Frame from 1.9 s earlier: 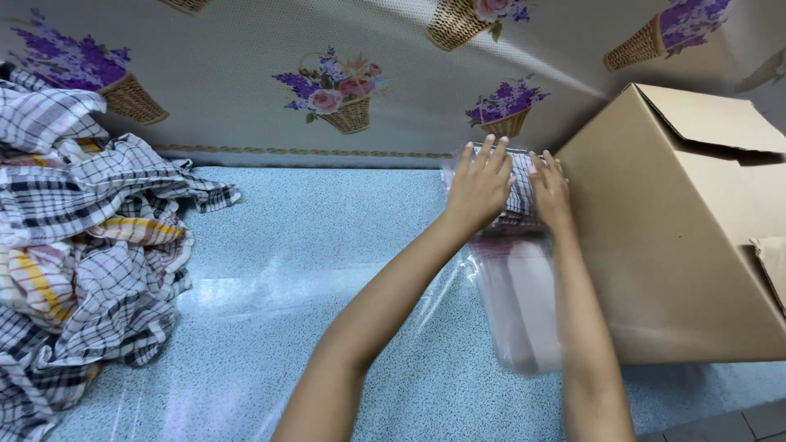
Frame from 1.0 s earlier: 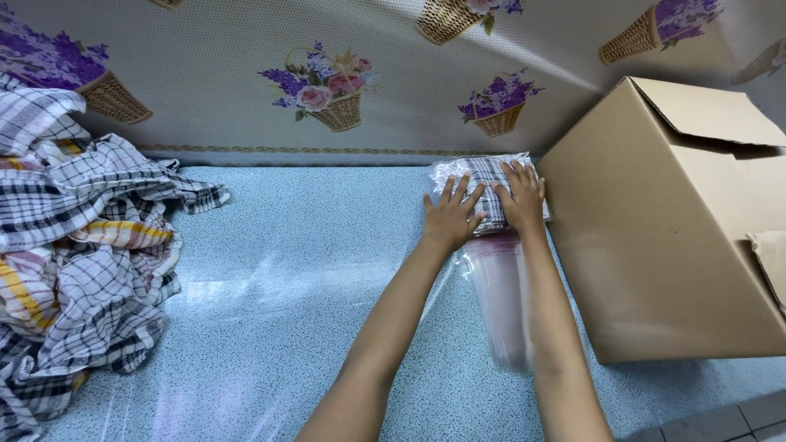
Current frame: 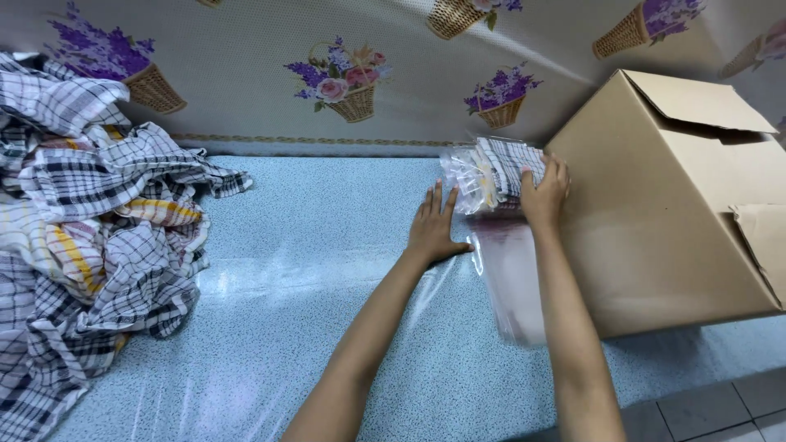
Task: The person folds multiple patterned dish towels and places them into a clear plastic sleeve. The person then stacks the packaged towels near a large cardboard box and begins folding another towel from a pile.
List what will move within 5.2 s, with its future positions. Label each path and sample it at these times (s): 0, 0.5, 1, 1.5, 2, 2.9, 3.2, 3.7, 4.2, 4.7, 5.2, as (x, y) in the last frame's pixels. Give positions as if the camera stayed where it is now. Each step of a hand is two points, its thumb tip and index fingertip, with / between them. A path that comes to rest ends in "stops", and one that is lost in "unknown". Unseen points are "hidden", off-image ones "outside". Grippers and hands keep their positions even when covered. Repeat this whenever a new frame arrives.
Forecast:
black and white plaid dish towel: (119, 169) (119, 169) (119, 169) (238, 171) (387, 245) (368, 250) (375, 244) (344, 247) (374, 252) (377, 221) (400, 210)
left hand: (476, 250)/(456, 187) (444, 244)/(425, 207) (150, 185)/(137, 170) (222, 166)/(217, 160) (365, 224)/(354, 206) (347, 202)/(345, 199) (367, 210)/(360, 204) (382, 221)/(383, 219) (260, 163)/(258, 159) (273, 163)/(279, 158) (262, 219)/(258, 204)
right hand: (528, 170)/(539, 158) (519, 250)/(535, 243) outside (420, 378)/(417, 376) (398, 229)/(401, 222) (413, 242)/(409, 220) (429, 222)/(413, 208) (397, 246)/(404, 244) (455, 228)/(442, 218) (476, 191)/(464, 186) (431, 264)/(416, 257)

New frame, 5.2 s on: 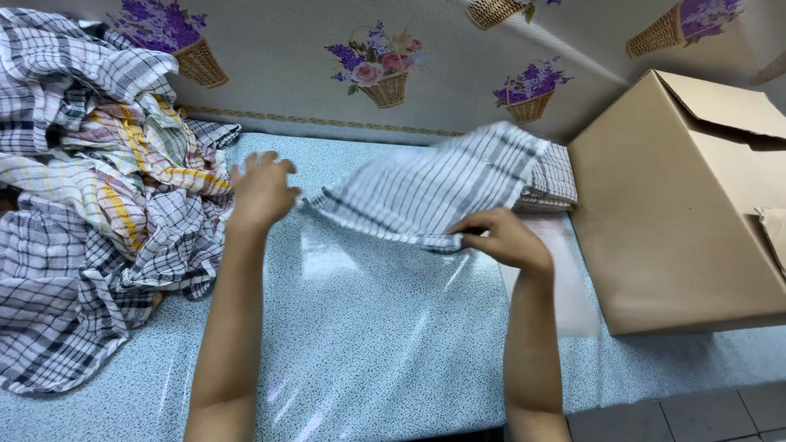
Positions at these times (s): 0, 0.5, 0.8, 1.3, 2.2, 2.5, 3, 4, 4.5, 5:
black and white plaid dish towel: (430, 190) (401, 202) (378, 187) (379, 207) (343, 231) (364, 235) (407, 183) (390, 258) stops
left hand: (298, 192)/(295, 177) (379, 179)/(384, 178) (299, 130)/(312, 139) (256, 122)/(264, 121) (279, 150)/(278, 146) (291, 196)/(294, 190) (321, 135)/(325, 132) (334, 209)/(338, 204) (326, 212)/(325, 210) (309, 226)/(308, 220)
right hand: (460, 241)/(446, 234) (421, 247)/(422, 226) (461, 231)/(455, 225) (547, 226)/(546, 221) (387, 251)/(389, 241) (456, 255)/(452, 245) (531, 174)/(533, 173) (456, 237)/(454, 228) (436, 242)/(436, 236) (457, 232)/(459, 231)

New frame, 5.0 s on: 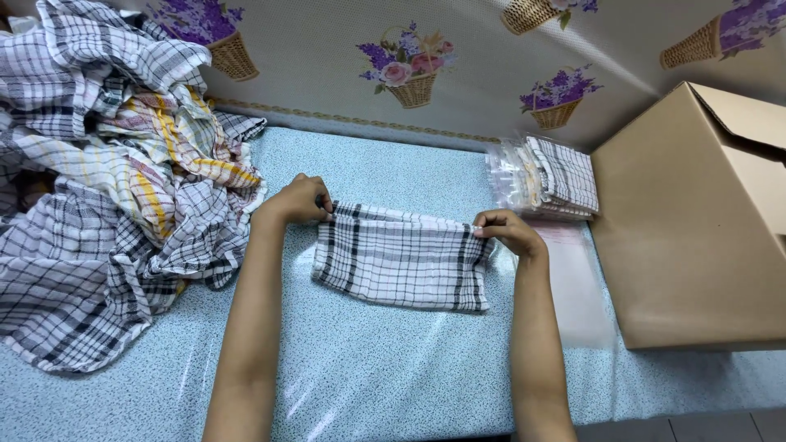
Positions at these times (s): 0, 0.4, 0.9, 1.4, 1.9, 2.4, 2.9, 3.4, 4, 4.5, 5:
black and white plaid dish towel: (403, 258) (405, 253) (403, 249) (398, 241) (403, 216) (412, 208) (411, 209) (412, 209) (396, 164) (389, 207) (387, 213)
left hand: (328, 221)/(327, 215) (326, 220)/(326, 214) (331, 203)/(327, 202) (326, 189)/(320, 188) (315, 170)/(311, 164) (324, 162)/(326, 150) (315, 168)/(320, 152) (315, 168)/(321, 165) (308, 183)/(316, 178) (316, 224)/(320, 222) (320, 236)/(323, 230)
right hand: (475, 234)/(477, 233) (473, 231)/(475, 231) (474, 236)/(471, 229) (477, 231)/(474, 226) (495, 203)/(492, 201) (515, 201)/(514, 188) (515, 206)/(516, 193) (520, 206)/(518, 196) (482, 214)/(479, 206) (465, 245)/(463, 239) (438, 248)/(436, 243)

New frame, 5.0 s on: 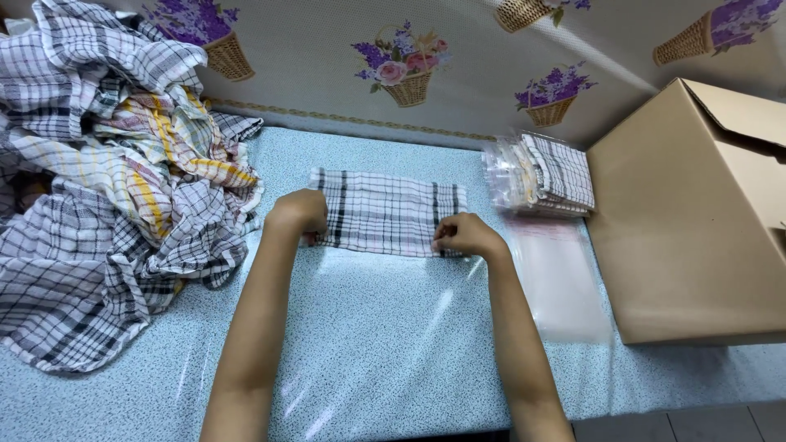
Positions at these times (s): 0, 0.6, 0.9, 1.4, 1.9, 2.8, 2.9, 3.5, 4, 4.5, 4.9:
left hand: (318, 238)/(322, 231) (393, 221)/(388, 191) (387, 224)/(380, 188) (395, 226)/(385, 189) (391, 212)/(384, 184) (371, 200)/(343, 174) (369, 196)/(342, 173) (342, 189)/(335, 173) (346, 189)/(337, 169) (366, 198)/(349, 177) (363, 196)/(344, 173)
right hand: (436, 249)/(434, 243) (401, 227)/(393, 204) (439, 202)/(443, 186) (448, 208)/(464, 206) (459, 201)/(457, 180) (396, 218)/(413, 193) (405, 212)/(418, 192) (409, 212)/(422, 189) (420, 207)/(432, 186) (417, 214)/(425, 195) (413, 213)/(424, 192)

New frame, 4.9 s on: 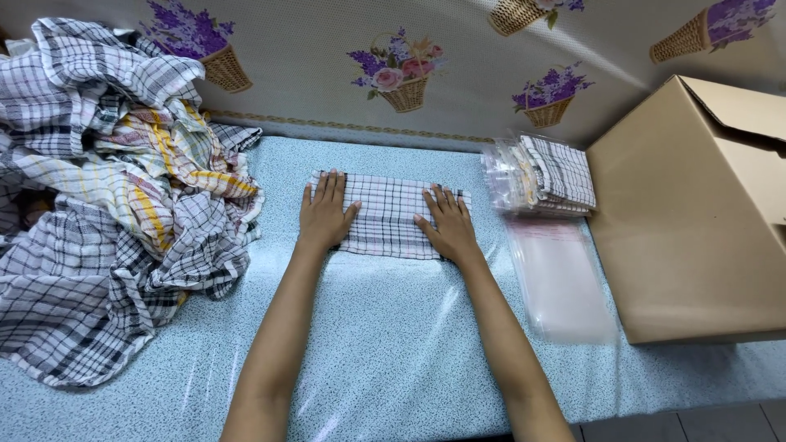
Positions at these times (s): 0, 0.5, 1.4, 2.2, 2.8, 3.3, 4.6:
left hand: (362, 200)/(342, 178) (362, 201)/(342, 178) (357, 194)/(334, 176) (356, 195)/(335, 181) (345, 194)/(332, 180) (344, 194)/(323, 177) (383, 216)/(367, 189)
right hand: (413, 215)/(423, 194) (410, 215)/(429, 190) (423, 206)/(435, 190) (426, 209)/(442, 198) (429, 210)/(443, 196) (421, 220)/(440, 193) (406, 225)/(419, 196)

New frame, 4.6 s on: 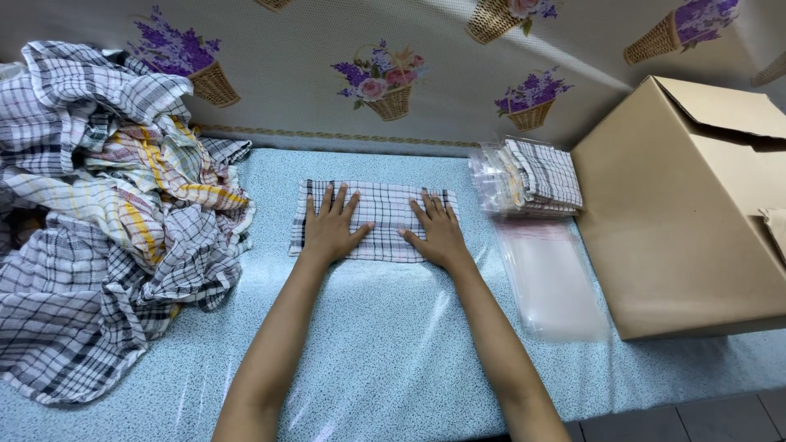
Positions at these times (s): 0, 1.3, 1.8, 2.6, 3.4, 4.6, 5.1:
black and white plaid dish towel: (377, 222) (363, 231) (362, 234) (380, 236) (362, 237) (358, 238) (356, 239)
left hand: (374, 223)/(358, 196) (401, 251)/(389, 211) (406, 262)/(388, 215) (370, 203)/(367, 187) (369, 212)/(374, 210) (377, 219)/(375, 202) (377, 216)/(378, 204)
right hand: (397, 231)/(409, 201) (432, 218)/(423, 207) (437, 235)/(420, 195) (454, 232)/(440, 183) (395, 239)/(391, 196) (369, 242)/(380, 212) (367, 244)/(375, 215)

